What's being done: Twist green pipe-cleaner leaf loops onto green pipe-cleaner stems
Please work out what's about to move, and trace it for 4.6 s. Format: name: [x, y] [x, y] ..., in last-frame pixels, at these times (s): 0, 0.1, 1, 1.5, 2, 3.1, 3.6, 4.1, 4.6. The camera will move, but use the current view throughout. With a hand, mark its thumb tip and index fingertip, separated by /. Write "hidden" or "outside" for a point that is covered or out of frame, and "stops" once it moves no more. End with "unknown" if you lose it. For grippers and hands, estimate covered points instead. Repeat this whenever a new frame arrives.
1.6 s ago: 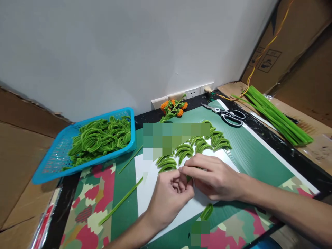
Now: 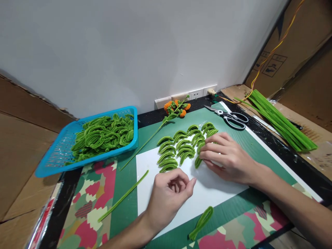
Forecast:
small green pipe-cleaner leaf loop: [199, 160] [202, 158] [205, 154] stops
green pipe-cleaner length for a leaf: [201, 222] [201, 222] [201, 222] [201, 222] [201, 222] [200, 182] [198, 174] [193, 167] [187, 174]
left hand: [195, 180]/[189, 191] [195, 179]/[189, 192] [195, 178]/[187, 191] [195, 178]/[188, 191] [192, 173]/[185, 189] [199, 189]/[200, 190] [202, 185]/[200, 193] [199, 177]/[194, 180] [198, 177]/[198, 179]
right hand: [206, 156]/[200, 160] [208, 154]/[205, 158] [209, 151]/[208, 155] [210, 150]/[206, 151] [210, 229]/[198, 212] [208, 176]/[202, 180] [197, 173]/[194, 172] [225, 118]/[225, 113] [236, 121]/[230, 112]

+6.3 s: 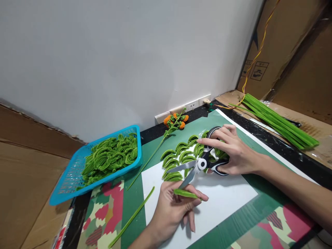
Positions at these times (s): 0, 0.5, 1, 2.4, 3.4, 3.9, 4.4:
green pipe-cleaner length for a leaf: [186, 194] [179, 187] [185, 191] [192, 191] [192, 200] [194, 193] [196, 190]
black-and-white scissors: [205, 161] [207, 156] [199, 167] [197, 173] [204, 175] [215, 171] [218, 170]
left hand: [204, 198]/[201, 201] [195, 196]/[196, 198] [200, 196]/[201, 200] [204, 211]/[202, 203] [195, 191]/[200, 206] [192, 192]/[201, 207] [195, 190]/[204, 198]
right hand: [211, 161]/[197, 142] [213, 155]/[201, 137] [206, 164]/[193, 145] [213, 166]/[191, 157] [218, 170]/[199, 164] [217, 161]/[209, 163] [212, 157]/[216, 162]

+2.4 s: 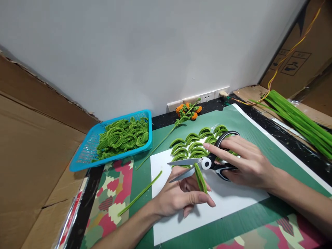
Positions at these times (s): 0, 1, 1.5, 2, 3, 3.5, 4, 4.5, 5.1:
green pipe-cleaner length for a leaf: [200, 178] [201, 187] [205, 180] [207, 178] [205, 172] [205, 170] [204, 169] [199, 164] [200, 165]
short green pipe-cleaner offcut: hidden hidden hidden hidden hidden hidden hidden [205, 171] [209, 177]
black-and-white scissors: [210, 162] [216, 165] [231, 162] [234, 161] [226, 164] [224, 164] [222, 163] [236, 134] [242, 119]
left hand: [213, 199]/[209, 192] [205, 179]/[207, 194] [205, 179]/[210, 194] [207, 178]/[214, 187] [205, 175]/[211, 178] [203, 173]/[199, 171] [202, 169]/[196, 168] [203, 166]/[204, 175] [202, 165]/[205, 180]
right hand: [224, 158]/[205, 145] [229, 163]/[211, 154] [230, 154]/[221, 154] [225, 149]/[230, 155] [238, 164]/[227, 157] [239, 167]/[223, 156] [236, 160]/[223, 153] [243, 139]/[234, 131] [241, 127]/[238, 119]

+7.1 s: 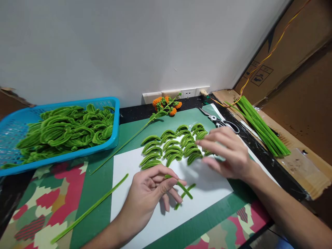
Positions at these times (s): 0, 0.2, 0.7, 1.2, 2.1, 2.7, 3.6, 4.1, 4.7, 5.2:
green pipe-cleaner length for a leaf: [179, 185] [179, 183] [178, 170] [176, 170] [175, 173] [179, 173] [184, 172] [181, 172] [178, 173] [176, 174]
left hand: [179, 176]/[177, 182] [178, 174]/[176, 180] [174, 170]/[171, 168] [174, 169]/[172, 169] [172, 168]/[171, 171] [176, 171]/[173, 174] [177, 172]/[176, 174] [176, 171]/[174, 173] [172, 172]/[171, 174] [173, 169]/[171, 171]
right hand: [200, 160]/[195, 148] [184, 201]/[181, 183] [198, 173]/[186, 176] [196, 177]/[185, 181] [194, 179]/[182, 182] [196, 176]/[185, 179] [200, 173]/[188, 175] [199, 173]/[186, 176] [194, 174]/[185, 178] [195, 190]/[179, 192]

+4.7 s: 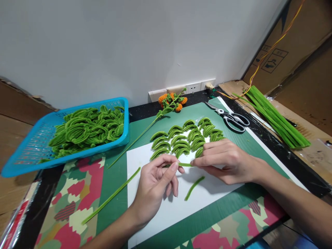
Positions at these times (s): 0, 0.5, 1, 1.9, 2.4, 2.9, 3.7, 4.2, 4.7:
green pipe-cleaner length for a leaf: [185, 165] [183, 166] [190, 173] [189, 168] [188, 167] [185, 168] [187, 166] [185, 170] [185, 165]
left hand: [179, 164]/[179, 165] [180, 161]/[179, 163] [174, 157]/[181, 178] [193, 175]/[189, 167] [188, 171]/[185, 164] [188, 169]/[185, 167] [187, 167]/[184, 168] [184, 165]/[184, 164] [186, 167]/[184, 163]
right hand: [201, 165]/[193, 169] [202, 180]/[187, 182] [191, 182]/[185, 180] [192, 179]/[194, 180] [190, 175]/[192, 174] [195, 169]/[191, 176] [193, 170]/[188, 173] [192, 167]/[183, 164] [194, 166]/[188, 166]

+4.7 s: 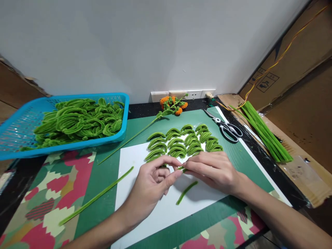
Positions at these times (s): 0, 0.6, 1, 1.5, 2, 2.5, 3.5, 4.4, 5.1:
green pipe-cleaner length for a leaf: [182, 168] [183, 170] [180, 173] [178, 166] [184, 174] [183, 177] [183, 171] stops
left hand: [183, 170]/[180, 167] [184, 171]/[182, 173] [178, 175]/[182, 177] [178, 167]/[177, 170] [183, 173]/[181, 177] [186, 177]/[181, 182] [179, 173]/[182, 174] [182, 174]/[183, 180] [163, 192]/[181, 180]
right hand: [192, 169]/[185, 169] [188, 171]/[187, 171] [182, 178]/[188, 180] [185, 166]/[182, 165] [196, 175]/[187, 170] [194, 183]/[187, 177] [194, 176]/[187, 172] [188, 178]/[187, 176] [183, 175]/[188, 181]

